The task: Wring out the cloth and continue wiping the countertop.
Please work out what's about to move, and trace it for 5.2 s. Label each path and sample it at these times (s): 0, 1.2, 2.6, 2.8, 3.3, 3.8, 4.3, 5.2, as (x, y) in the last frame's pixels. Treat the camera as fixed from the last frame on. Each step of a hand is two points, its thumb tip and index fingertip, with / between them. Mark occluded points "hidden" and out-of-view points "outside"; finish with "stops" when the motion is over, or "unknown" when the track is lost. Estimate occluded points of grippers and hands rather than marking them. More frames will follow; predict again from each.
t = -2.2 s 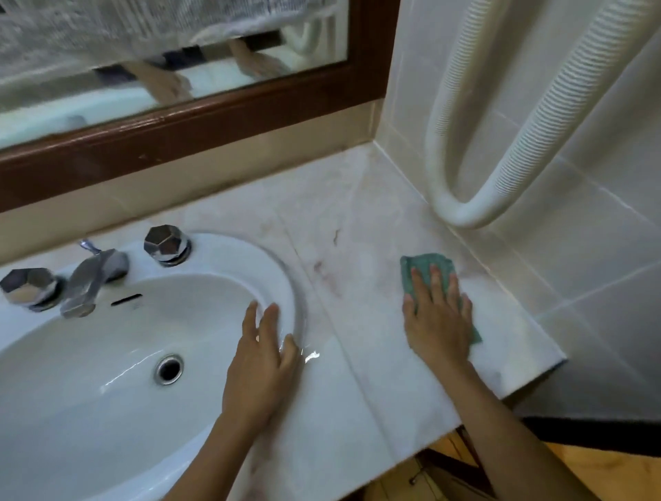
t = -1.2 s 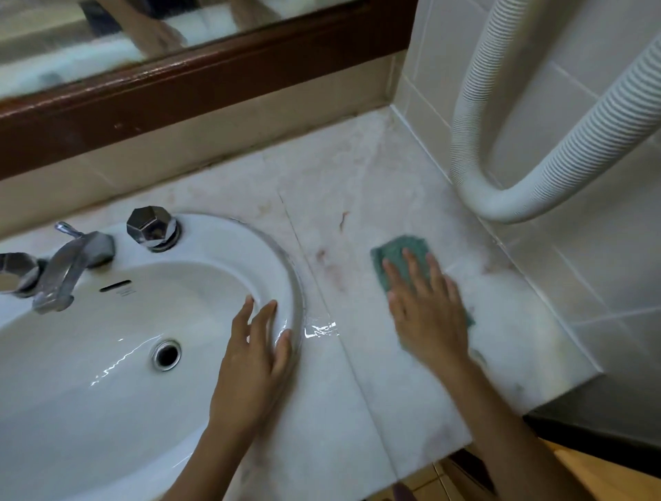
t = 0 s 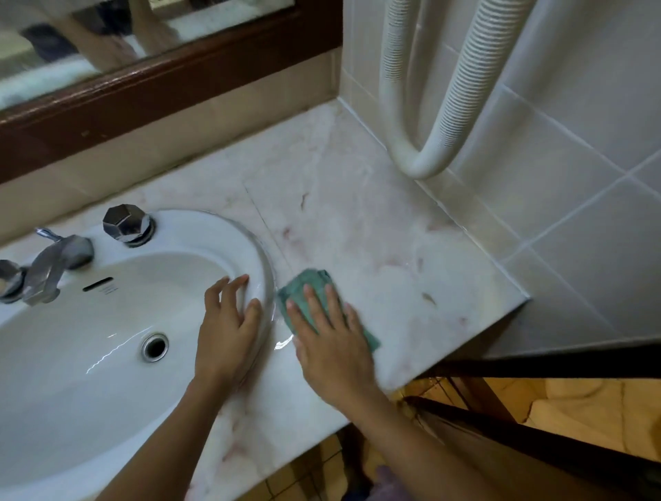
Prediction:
green cleaning cloth: (325, 315) (343, 302) outside outside outside outside outside outside
left hand: (253, 301)/(247, 278) (183, 424)/(186, 388) outside outside outside outside outside outside
right hand: (299, 337)/(296, 300) (312, 310)/(324, 274) outside outside outside outside outside outside

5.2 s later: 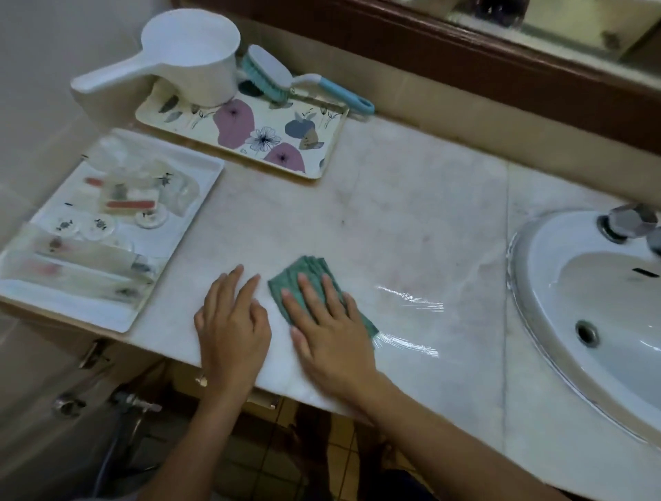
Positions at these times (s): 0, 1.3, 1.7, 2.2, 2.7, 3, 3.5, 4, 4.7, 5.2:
green cleaning cloth: (320, 303) (614, 413) outside outside outside outside outside outside outside outside
left hand: (252, 304)/(253, 280) (510, 414)/(527, 402) outside outside outside outside outside outside outside outside
right hand: (296, 328)/(289, 291) (630, 423)/(617, 399) outside outside outside outside outside outside outside outside

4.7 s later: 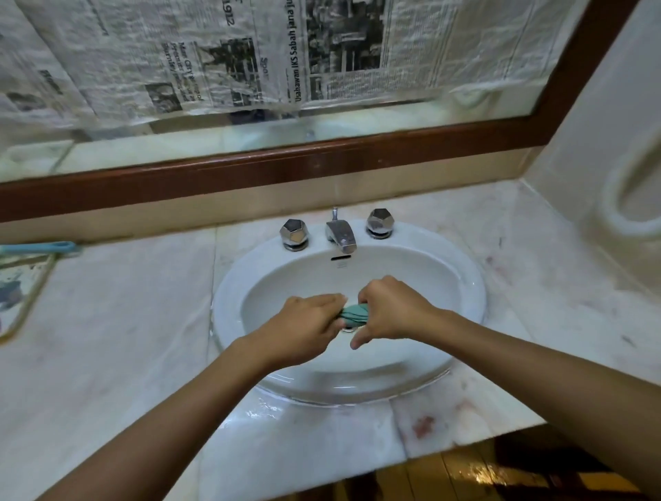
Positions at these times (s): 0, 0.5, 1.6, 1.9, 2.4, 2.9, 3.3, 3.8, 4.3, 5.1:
green cleaning cloth: (356, 315) (391, 364) (560, 312) (572, 257) (506, 277) (576, 263) (602, 353) (532, 321) (571, 323) (517, 368)
left hand: (348, 319)/(347, 307) (355, 343)/(361, 337) (491, 303)/(471, 279) (501, 299)/(471, 282) (498, 297)/(469, 282) (492, 300)/(471, 283) (484, 298)/(473, 281) (482, 297)/(475, 281) (401, 378)/(383, 358) (373, 421)/(365, 379)
right hand: (350, 346)/(371, 321) (393, 363)/(382, 370) (551, 321)/(542, 299) (558, 256)/(559, 243) (492, 284)/(484, 263) (555, 256)/(562, 243) (580, 357)/(578, 328) (511, 320)/(517, 295) (540, 315)/(544, 293) (486, 371)/(490, 336)

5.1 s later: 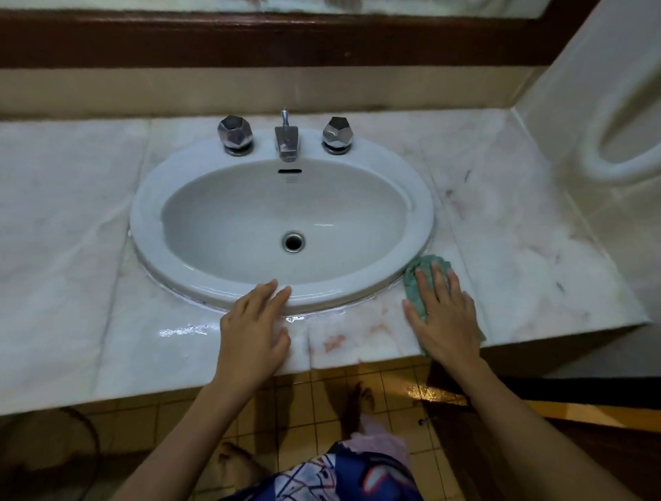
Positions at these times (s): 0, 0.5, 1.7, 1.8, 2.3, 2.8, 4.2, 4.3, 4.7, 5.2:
green cleaning cloth: (441, 300) (350, 343) (106, 204) (108, 174) (40, 290) outside outside outside outside (61, 321)
left hand: (282, 332)/(285, 294) (195, 367)/(198, 340) outside outside outside outside outside outside outside (75, 351)/(106, 311)
right hand: (410, 299)/(424, 267) (327, 346)/(340, 312) (72, 205)/(93, 180) (73, 175)/(94, 154) (32, 320)/(4, 296) outside (114, 247)/(139, 227) (123, 256)/(138, 229) (116, 265)/(134, 231) (134, 245)/(162, 246)

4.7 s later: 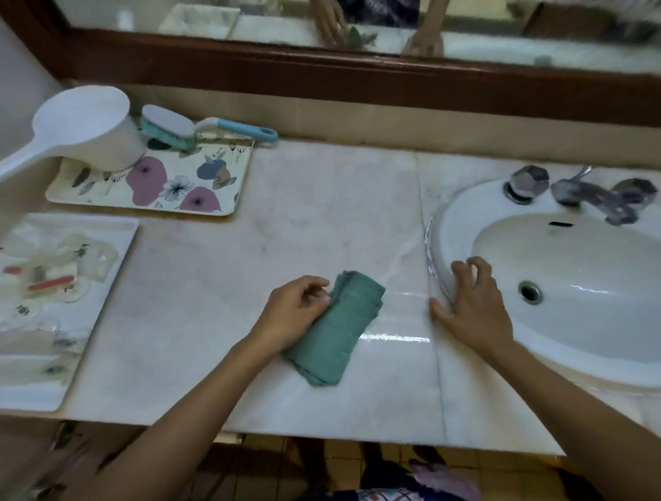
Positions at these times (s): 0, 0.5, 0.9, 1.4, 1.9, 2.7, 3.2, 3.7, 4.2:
green cleaning cloth: (337, 329) (387, 354) (369, 187) (398, 314) (309, 219) (183, 357) (475, 391) (497, 390) (445, 345)
left hand: (328, 299)/(330, 289) (420, 389)/(433, 351) (396, 186)/(395, 167) (431, 328)/(433, 292) (334, 214)/(321, 192) (212, 335)/(182, 310) (525, 399)/(493, 353) (380, 372)/(367, 344) (358, 365)/(346, 336)
right hand: (433, 304)/(453, 273) (454, 287)/(478, 292) (453, 289)/(476, 291) (468, 286)/(480, 288) (464, 284)/(479, 282) (385, 327)/(389, 296) (622, 395)/(598, 375) (472, 409)/(483, 371) (428, 358)/(427, 318)

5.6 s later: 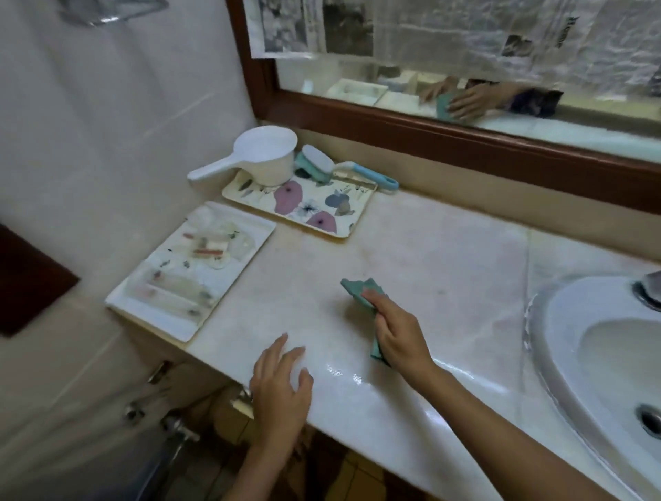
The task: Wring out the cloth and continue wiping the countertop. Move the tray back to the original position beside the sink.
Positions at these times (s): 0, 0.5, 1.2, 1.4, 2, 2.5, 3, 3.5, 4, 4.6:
green cleaning cloth: (372, 313) (326, 323) (326, 323) (326, 323) (326, 323) (326, 323) hidden hidden hidden hidden
white tray of toiletries: (193, 269) (193, 269) (184, 273) (195, 275) (335, 345) outside outside outside outside outside
left hand: (305, 370)/(306, 351) (188, 356)/(193, 340) (155, 326)/(151, 317) (151, 335)/(147, 316) (250, 370)/(257, 358) outside outside outside outside outside
right hand: (382, 315)/(362, 293) (268, 270)/(272, 275) (237, 226)/(244, 219) (253, 234)/(262, 231) (426, 333)/(435, 320) outside outside outside outside outside

